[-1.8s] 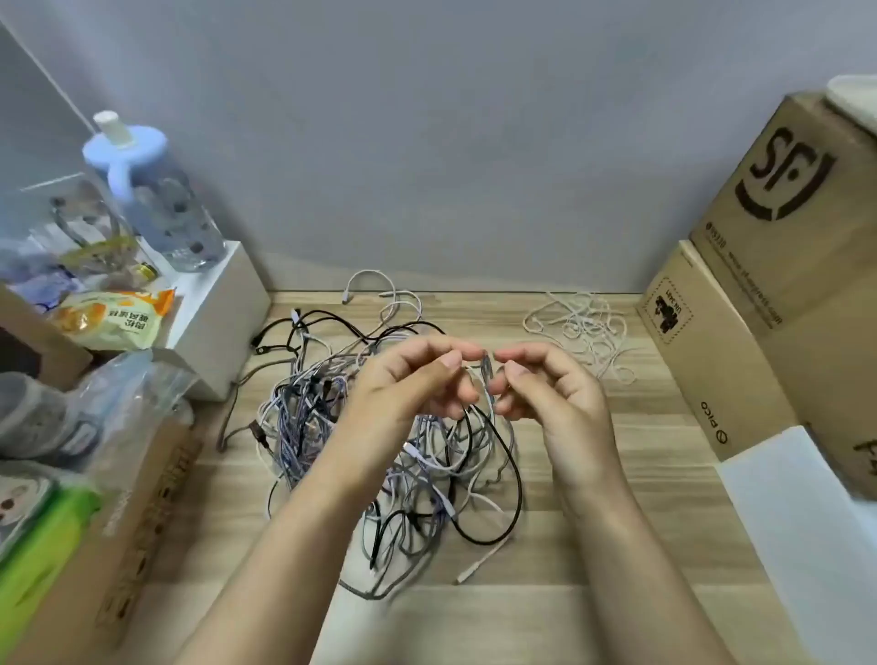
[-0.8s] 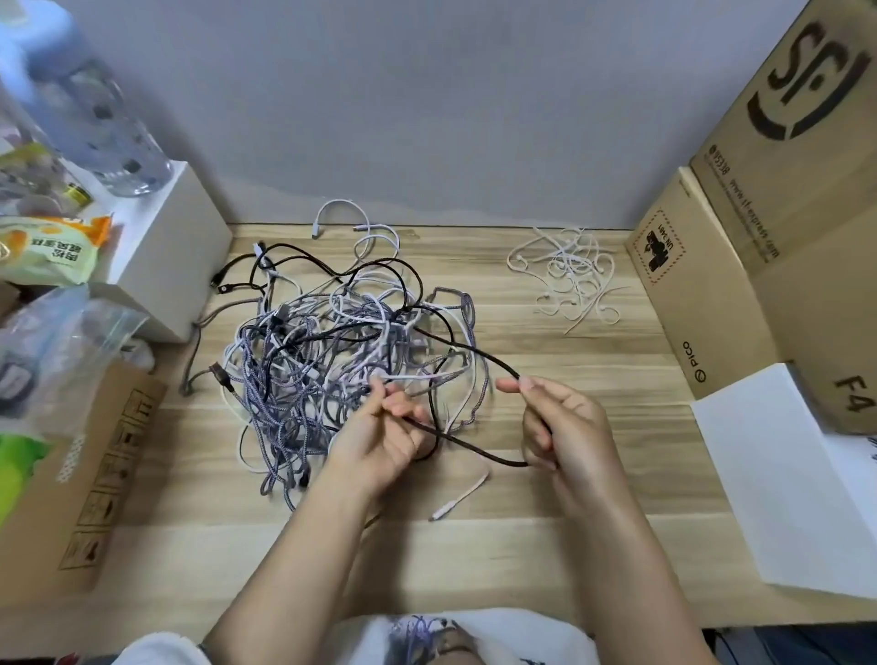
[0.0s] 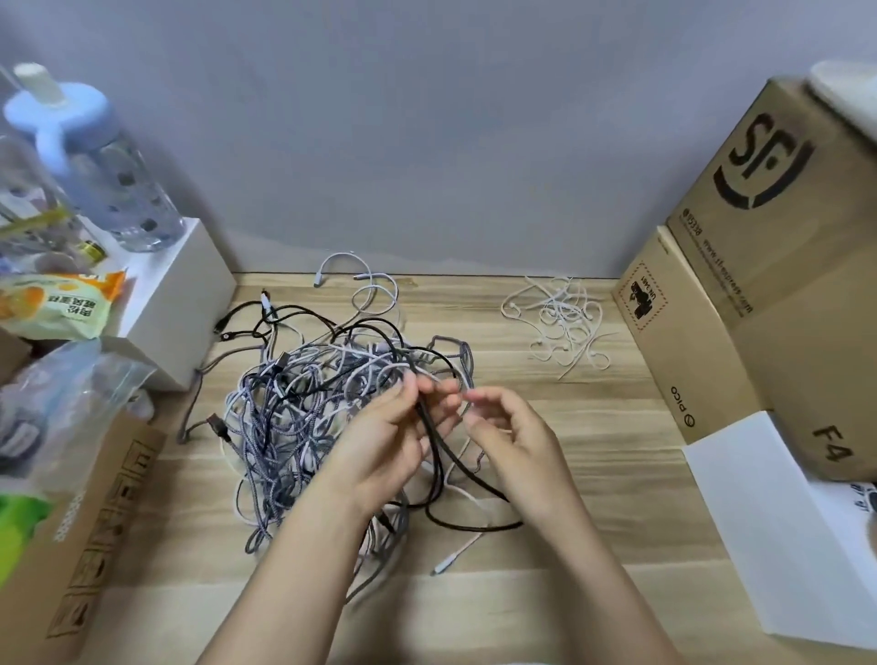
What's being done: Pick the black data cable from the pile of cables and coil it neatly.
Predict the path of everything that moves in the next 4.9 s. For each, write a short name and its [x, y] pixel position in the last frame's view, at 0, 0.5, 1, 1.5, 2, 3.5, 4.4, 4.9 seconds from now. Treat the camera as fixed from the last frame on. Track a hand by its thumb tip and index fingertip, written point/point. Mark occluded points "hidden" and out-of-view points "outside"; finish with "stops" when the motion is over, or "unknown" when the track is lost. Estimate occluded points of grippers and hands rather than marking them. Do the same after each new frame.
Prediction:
black data cable: [449, 459] [456, 506] [430, 441] [421, 414] [398, 463] [546, 391] [548, 466] [545, 461]
left hand: [419, 369]/[437, 387] [423, 369]/[434, 390] [329, 354]/[340, 364] [380, 358]/[397, 367] [354, 354]/[360, 337] [316, 347]/[311, 347] [357, 416]/[341, 422] [461, 437]/[467, 457]
right hand: [455, 417]/[455, 409] [410, 390]/[418, 441] [429, 392]/[445, 439] [392, 395]/[394, 428] [401, 415]/[425, 453] [545, 393]/[543, 386] [536, 419]/[532, 421] [536, 387]/[528, 390]

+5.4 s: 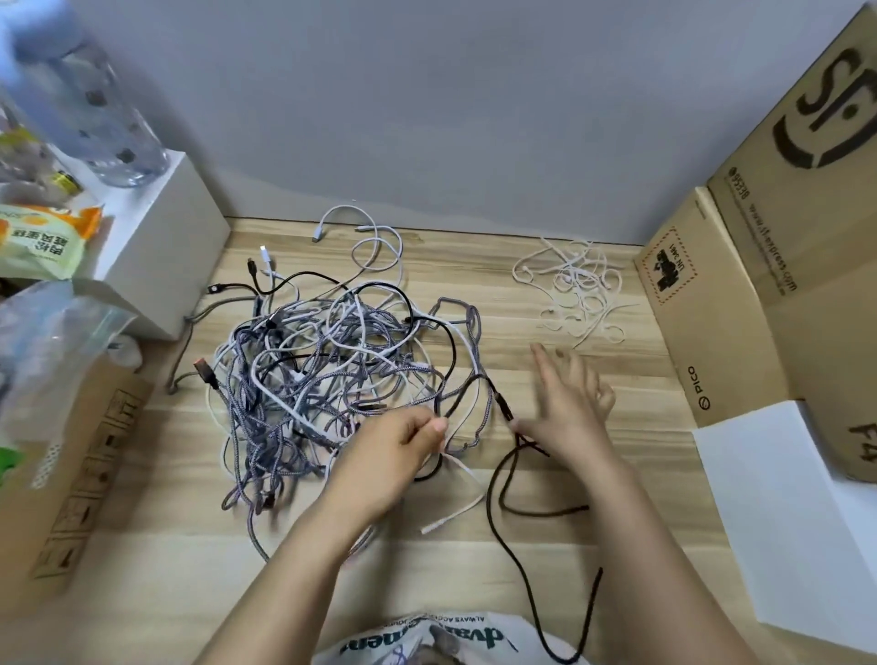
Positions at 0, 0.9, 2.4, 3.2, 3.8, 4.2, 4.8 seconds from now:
black data cable: [514, 473] [545, 506] [446, 470] [432, 476] [408, 448] [383, 437] [409, 477]
left hand: [442, 418]/[434, 451] [390, 382]/[404, 404] [368, 401]/[394, 430] [436, 427]/[437, 423] [394, 424]/[456, 411] [351, 363]/[375, 354] [432, 437]/[453, 495]
right hand: [508, 417]/[528, 341] [425, 390]/[412, 403] [421, 403]/[412, 379] [389, 509]/[416, 487] [424, 424]/[396, 396] [390, 473]/[423, 500] [413, 461]/[440, 429]

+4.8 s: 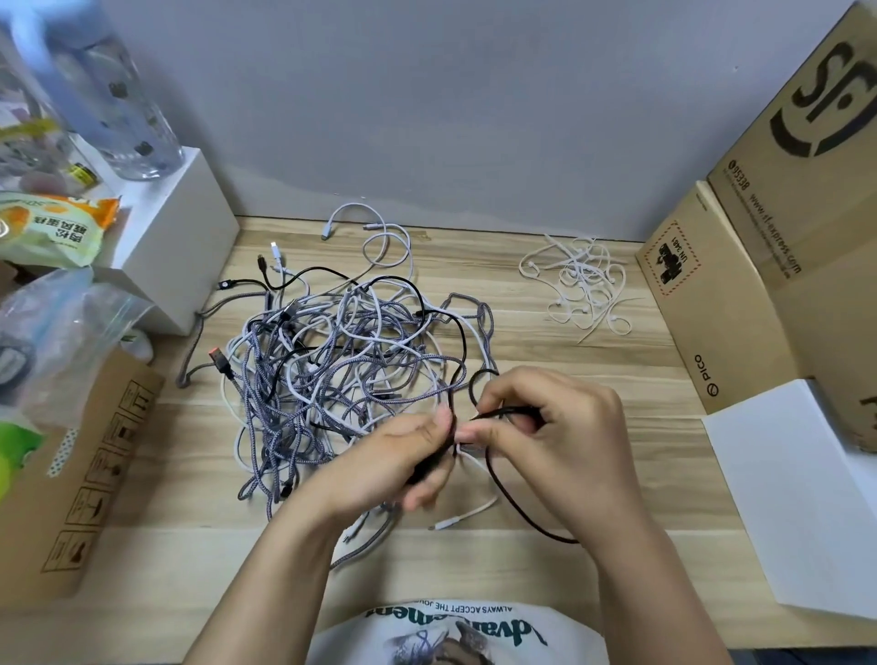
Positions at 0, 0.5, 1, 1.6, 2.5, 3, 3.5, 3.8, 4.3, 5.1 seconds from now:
black data cable: [445, 441] [430, 384] [411, 389] [433, 446] [430, 413] [451, 410] [457, 410] [407, 376] [460, 418] [415, 385]
left hand: [467, 402]/[486, 463] [399, 326]/[463, 306] [444, 370]/[454, 353] [444, 370]/[475, 461] [462, 380]/[481, 399] [464, 384]/[488, 445] [463, 347]/[492, 437] [381, 293]/[431, 278] [502, 384]/[486, 478] [404, 325]/[450, 300]
right hand: [451, 423]/[475, 393] [449, 395]/[427, 421] [416, 447]/[424, 438] [475, 391]/[479, 426] [456, 424]/[453, 395] [490, 382]/[460, 367] [531, 366]/[503, 377] [435, 450]/[477, 482] [465, 446]/[483, 408] [439, 435]/[454, 456]

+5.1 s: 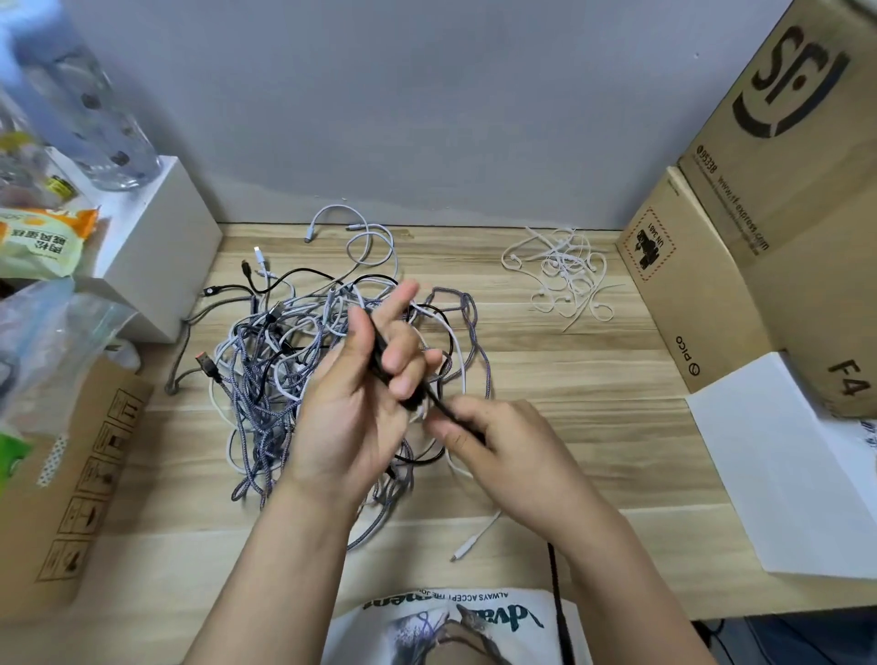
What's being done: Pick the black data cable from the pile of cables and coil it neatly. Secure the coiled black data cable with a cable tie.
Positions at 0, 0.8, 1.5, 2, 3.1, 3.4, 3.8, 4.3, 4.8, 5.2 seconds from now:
black data cable: [395, 373] [408, 452] [404, 389] [397, 393] [431, 413] [469, 434] [463, 423] [471, 347] [456, 330] [442, 344]
translucent white cable tie: hidden hidden hidden hidden hidden hidden hidden hidden [540, 303] [518, 248]
left hand: [379, 312]/[426, 289] [443, 410]/[457, 479] [388, 326]/[404, 322] [397, 341]/[425, 322] [454, 360]/[484, 402] [484, 370]/[500, 460] [446, 337]/[460, 410] [464, 313]/[487, 315] [437, 310]/[431, 328] [427, 328]/[426, 352]
right hand: [421, 421]/[438, 440] [449, 409]/[459, 387] [421, 420]/[396, 367] [409, 429]/[414, 413] [417, 424]/[442, 392] [424, 477]/[420, 379] [429, 380]/[442, 362] [476, 285]/[453, 322] [538, 319]/[537, 315] [541, 263]/[544, 260]

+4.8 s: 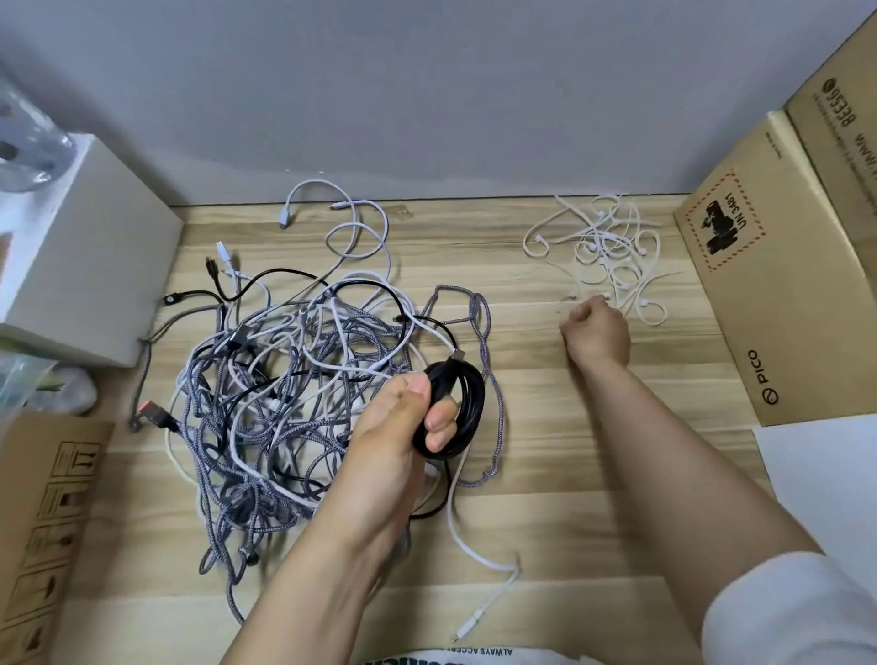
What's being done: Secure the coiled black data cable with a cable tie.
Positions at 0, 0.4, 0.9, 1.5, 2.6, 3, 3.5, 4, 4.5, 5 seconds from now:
black data cable: [449, 407] [425, 449] [424, 577] [419, 627] [388, 566] [373, 565] [374, 545] [383, 552] [387, 561] [385, 583]
translucent white cable tie: [571, 302] [541, 290] [441, 541] [427, 602] [344, 648] outside outside [357, 624] [373, 605] [381, 581]
left hand: [423, 380]/[416, 404] [402, 430]/[403, 457] [431, 608]/[445, 607] outside/[429, 650] [419, 582]/[386, 575] [382, 578]/[370, 569] [379, 539]/[361, 548] [381, 547]/[362, 560] [380, 579]/[380, 565] [409, 600]/[396, 609]
right hand: [568, 323]/[567, 317] [577, 312]/[581, 312] [481, 514]/[486, 557] [466, 542]/[482, 601] [407, 587]/[418, 613] outside outside outside [377, 645]/outside [397, 587]/outside

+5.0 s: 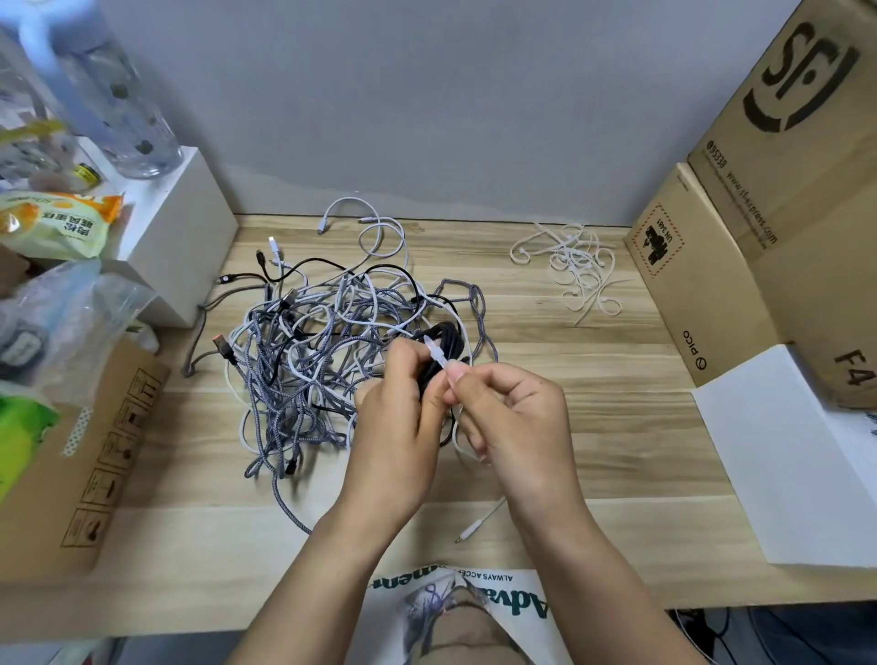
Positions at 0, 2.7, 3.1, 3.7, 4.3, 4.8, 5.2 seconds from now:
black data cable: [438, 359] hidden hidden [493, 404] [482, 412] [494, 426] [477, 418]
translucent white cable tie: [437, 354] [533, 306] [523, 337] [510, 377] [503, 416] [505, 436] [493, 429]
right hand: [445, 365]/[447, 402] [540, 312]/[519, 330] unknown

